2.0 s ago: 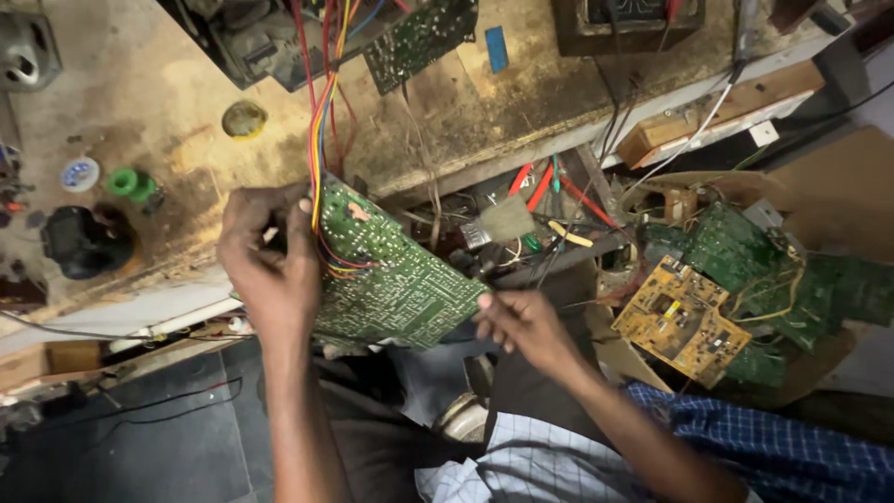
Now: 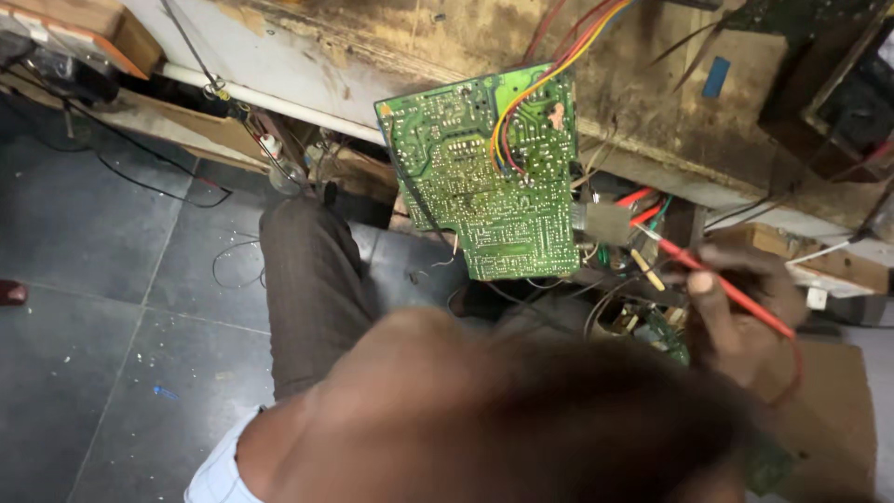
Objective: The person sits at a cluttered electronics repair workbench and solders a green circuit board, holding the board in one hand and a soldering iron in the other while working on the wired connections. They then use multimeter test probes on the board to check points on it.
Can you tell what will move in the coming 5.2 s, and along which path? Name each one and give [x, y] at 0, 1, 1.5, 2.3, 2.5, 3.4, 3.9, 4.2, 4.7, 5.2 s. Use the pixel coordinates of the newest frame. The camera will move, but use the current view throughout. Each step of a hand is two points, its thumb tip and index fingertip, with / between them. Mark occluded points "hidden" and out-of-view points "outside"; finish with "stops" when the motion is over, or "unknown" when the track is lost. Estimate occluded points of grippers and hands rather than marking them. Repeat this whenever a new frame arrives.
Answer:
red multimeter test probe: [719, 284] [631, 213] [637, 215] [628, 225] [627, 222] [618, 226] stops
left hand: outside [521, 271]/[554, 202] stops
right hand: [696, 277]/[709, 254] [595, 189]/[596, 174] [598, 186]/[594, 175] [591, 192]/[592, 179] [590, 187]/[593, 171] [587, 187]/[588, 171] [582, 190]/[583, 174] stops

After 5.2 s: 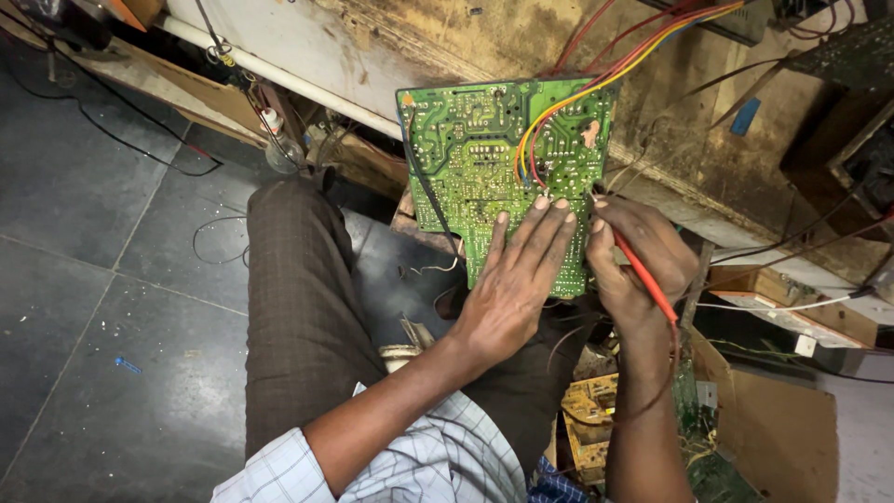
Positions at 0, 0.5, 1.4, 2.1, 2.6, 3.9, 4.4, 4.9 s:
red multimeter test probe: [636, 261] [636, 252] [641, 254] [662, 252] [658, 253] stops
right hand: [599, 214]/[602, 200] [604, 210]/[607, 194] [608, 209]/[611, 193] [626, 210]/[614, 205] [626, 221]/[620, 205] stops

